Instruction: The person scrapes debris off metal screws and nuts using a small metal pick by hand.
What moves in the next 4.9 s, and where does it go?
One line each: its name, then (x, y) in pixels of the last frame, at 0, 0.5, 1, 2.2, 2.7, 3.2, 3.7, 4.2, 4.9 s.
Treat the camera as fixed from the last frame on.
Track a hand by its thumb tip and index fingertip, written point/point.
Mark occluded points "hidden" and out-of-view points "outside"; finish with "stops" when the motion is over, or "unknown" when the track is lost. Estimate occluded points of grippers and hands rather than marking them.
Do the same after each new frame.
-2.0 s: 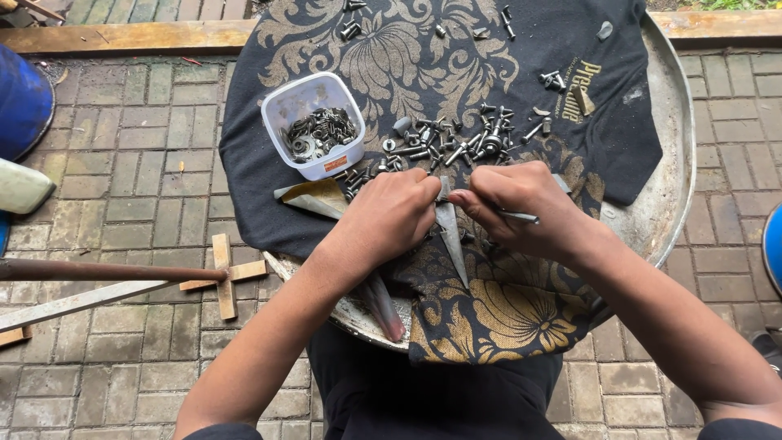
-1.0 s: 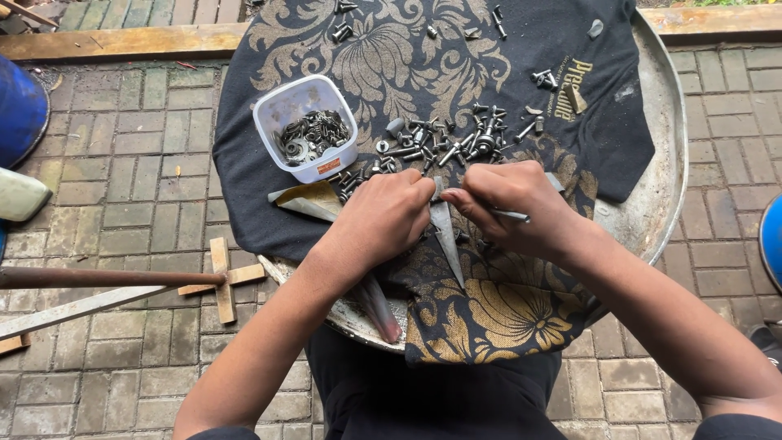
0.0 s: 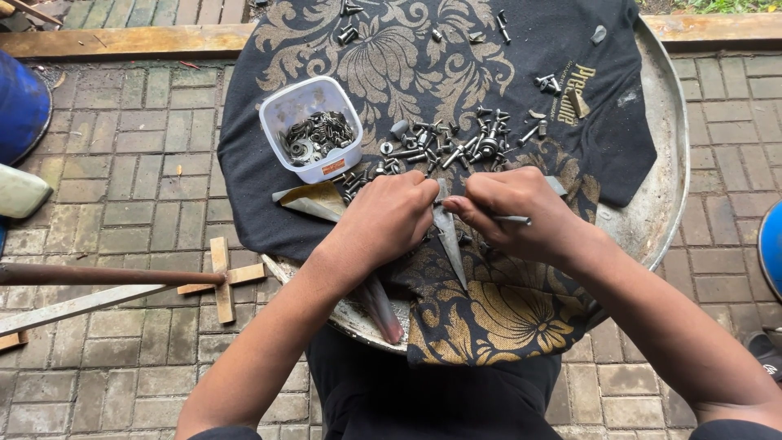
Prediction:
right hand: (454, 199)/(487, 218) (464, 184)/(494, 206) (455, 192)/(484, 214) (456, 197)/(481, 219) (453, 197)/(482, 217) (455, 195)/(482, 215) stops

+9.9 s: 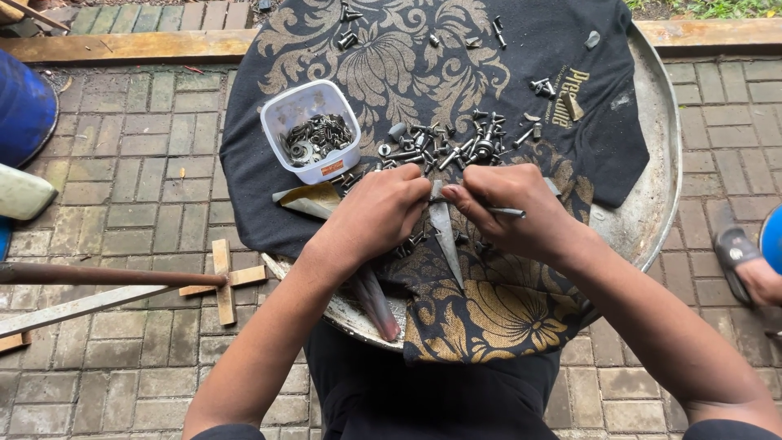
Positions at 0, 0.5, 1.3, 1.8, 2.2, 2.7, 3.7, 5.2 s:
right hand: (449, 187)/(479, 210) (455, 181)/(479, 201) (447, 190)/(478, 207) (450, 183)/(476, 202) (449, 187)/(478, 209) (457, 171)/(487, 195) (452, 178)/(484, 201) (448, 181)/(481, 207)

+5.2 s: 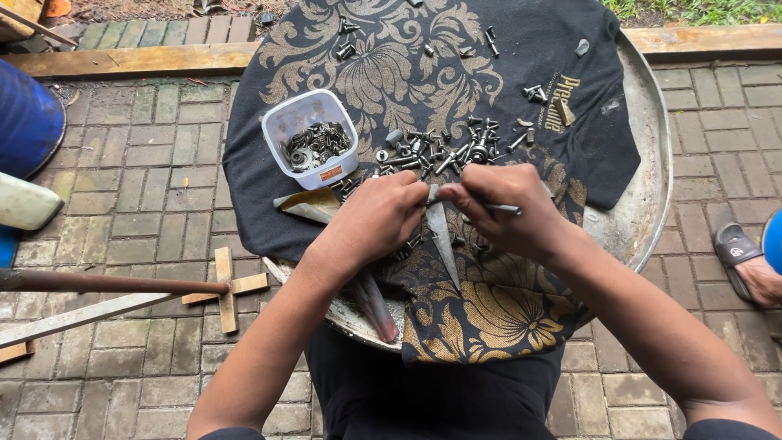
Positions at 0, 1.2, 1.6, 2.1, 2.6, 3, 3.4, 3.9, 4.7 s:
thin metal pick: (489, 207) (491, 199) (488, 206) (485, 206) (492, 196) (492, 197) (487, 202) (491, 188) (492, 188)
right hand: (444, 185)/(477, 210) (455, 174)/(479, 200) (448, 184)/(481, 207) (447, 187)/(478, 209) (454, 174)/(483, 196) (453, 175)/(484, 198) (452, 178)/(475, 205) (463, 163)/(480, 191) (461, 164)/(480, 192)

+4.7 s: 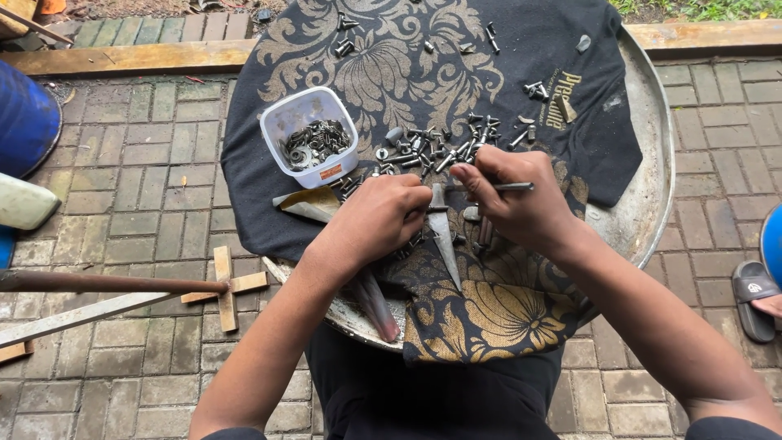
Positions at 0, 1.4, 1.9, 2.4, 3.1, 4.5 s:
thin metal pick: (494, 187) (486, 215) (488, 212) (487, 214) (484, 208) (486, 203)
right hand: (462, 162)/(481, 190) (448, 199)/(483, 216) (449, 191)/(476, 210) (446, 198)/(476, 216) (443, 194)/(477, 215) (450, 182)/(478, 205)

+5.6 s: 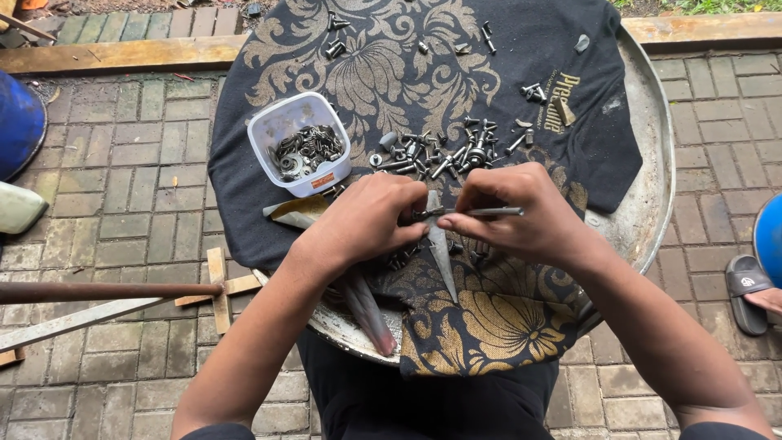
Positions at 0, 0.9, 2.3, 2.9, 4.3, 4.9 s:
thin metal pick: (478, 213) (489, 224) (489, 226) (493, 226) (487, 233) (489, 223)
small dark metal screw: (418, 216) (433, 210) stops
left hand: (421, 226)/(417, 215) (422, 214)/(416, 216) (419, 209)/(418, 212) (418, 209)/(417, 208) (414, 202)/(424, 192) (413, 220)/(414, 206)
right hand: (444, 214)/(459, 214) (447, 216)/(473, 224) (448, 219)/(477, 225) (448, 218)/(480, 224) (444, 229)/(473, 233) (449, 212)/(479, 221)

